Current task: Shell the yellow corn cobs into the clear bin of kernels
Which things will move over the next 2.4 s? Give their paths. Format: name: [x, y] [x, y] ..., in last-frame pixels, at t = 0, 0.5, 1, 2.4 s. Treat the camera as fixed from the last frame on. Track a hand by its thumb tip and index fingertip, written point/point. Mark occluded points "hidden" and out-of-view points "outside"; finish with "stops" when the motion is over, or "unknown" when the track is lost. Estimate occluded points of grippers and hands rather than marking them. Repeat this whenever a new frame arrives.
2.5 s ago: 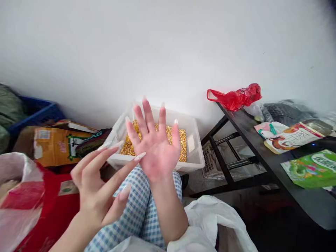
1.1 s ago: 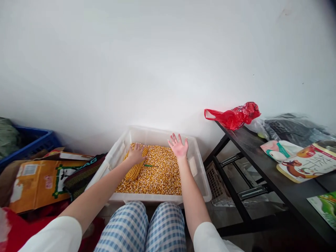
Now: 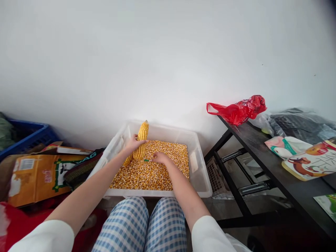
yellow corn cob: [141, 140] [145, 128] [145, 131] [142, 129]
small green-handled screwdriver: [149, 160] [160, 141] [165, 141] [156, 146]
left hand: [146, 142]/[141, 137] [143, 123]/[151, 122] [147, 127]/[153, 128] [141, 124]/[148, 125]
right hand: [150, 162]/[153, 159] [160, 145]/[161, 146] [163, 140]/[160, 141] [158, 148]/[154, 147]

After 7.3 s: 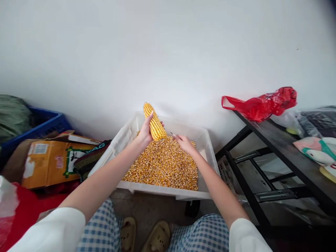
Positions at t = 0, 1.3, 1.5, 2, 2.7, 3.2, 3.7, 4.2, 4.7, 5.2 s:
yellow corn cob: [154, 122] [152, 123] [152, 122] [155, 125] [149, 128] [148, 124] [149, 126] [152, 130] [156, 131] [159, 131]
small green-handled screwdriver: [175, 136] [171, 145] [172, 146] [171, 147] [169, 144] [172, 143] [174, 136] [172, 145] [171, 145] [174, 142]
left hand: [152, 113]/[158, 118] [151, 116]/[158, 119] [152, 116]/[158, 119] [159, 120]/[161, 124] [147, 119]/[152, 123] [146, 116]/[151, 120] [147, 118]/[152, 122] [148, 122]/[156, 125] [151, 122]/[160, 126] [155, 121]/[163, 126]
right hand: [175, 136]/[172, 141] [169, 146]/[165, 146] [169, 146]/[166, 149] [167, 147]/[165, 152] [168, 144]/[165, 144] [169, 144]/[165, 144] [174, 138]/[173, 142] [166, 143]/[170, 145] [165, 143]/[167, 144] [170, 139]/[169, 142]

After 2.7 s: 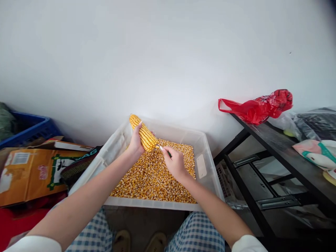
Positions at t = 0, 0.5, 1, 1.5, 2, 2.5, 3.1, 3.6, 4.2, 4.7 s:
yellow corn cob: [143, 134] [142, 129] [144, 131] [147, 136] [151, 136] [154, 137] [152, 137] [150, 135] [146, 133] [145, 132]
small green-handled screwdriver: [165, 150] [168, 150] [170, 142] [168, 151] [167, 151] [171, 148] [168, 149] [168, 147] [165, 151] [163, 150]
left hand: [142, 124]/[147, 128] [140, 120]/[146, 125] [142, 122]/[147, 127] [143, 127]/[151, 130] [146, 127]/[156, 131] [150, 126]/[159, 131] [148, 127]/[157, 133] [147, 126]/[154, 129] [143, 123]/[149, 128] [145, 125]/[150, 129]
right hand: [164, 150]/[160, 150] [165, 151]/[161, 151] [170, 144]/[169, 148] [161, 149]/[166, 151] [160, 150]/[162, 150] [165, 145]/[165, 149] [158, 156]/[163, 152] [161, 152]/[166, 153] [165, 151]/[161, 150] [165, 152]/[164, 155]

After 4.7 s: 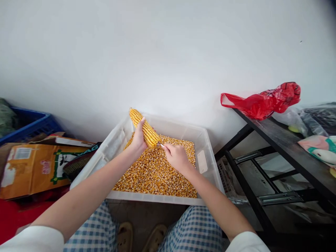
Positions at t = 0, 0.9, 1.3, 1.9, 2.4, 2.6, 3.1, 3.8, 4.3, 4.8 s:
left hand: [144, 120]/[149, 125] [147, 116]/[151, 120] [150, 117]/[151, 120] [153, 119]/[152, 121] [153, 121]/[154, 123] [150, 119]/[153, 123] [143, 118]/[146, 122] [149, 118]/[153, 123] [153, 118]/[155, 124] [154, 120]/[155, 124]

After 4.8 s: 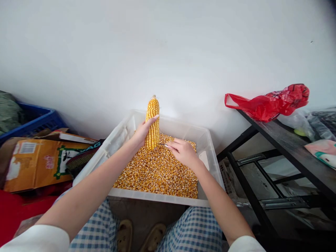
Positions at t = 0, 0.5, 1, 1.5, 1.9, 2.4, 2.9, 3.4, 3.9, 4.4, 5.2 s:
left hand: [157, 118]/[158, 123] [161, 122]/[161, 125] [148, 116]/[152, 121] [148, 114]/[152, 120] [156, 117]/[158, 123] [159, 120]/[160, 124] [158, 120]/[159, 124] [149, 116]/[154, 122] [157, 118]/[159, 124] [161, 122]/[161, 125] [161, 123]/[161, 128]

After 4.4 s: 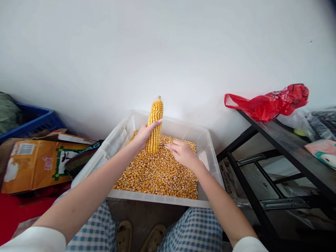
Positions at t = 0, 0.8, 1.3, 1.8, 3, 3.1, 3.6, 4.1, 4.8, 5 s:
yellow corn cob: [155, 126] [155, 128] [150, 130] [149, 127] [148, 129] [146, 128] [152, 130] [156, 130] [153, 128] [153, 125]
small green-handled screwdriver: [168, 147] [166, 148] [167, 146] hidden [170, 146] [170, 145] [170, 146] [171, 147] [175, 142] [173, 144]
left hand: [161, 123]/[160, 126] [161, 124]/[161, 128] [154, 122]/[156, 127] [148, 118]/[154, 123] [148, 120]/[155, 126] [145, 119]/[152, 124] [152, 123]/[159, 128] [158, 125]/[161, 129] [154, 120]/[159, 126] [155, 119]/[160, 125]

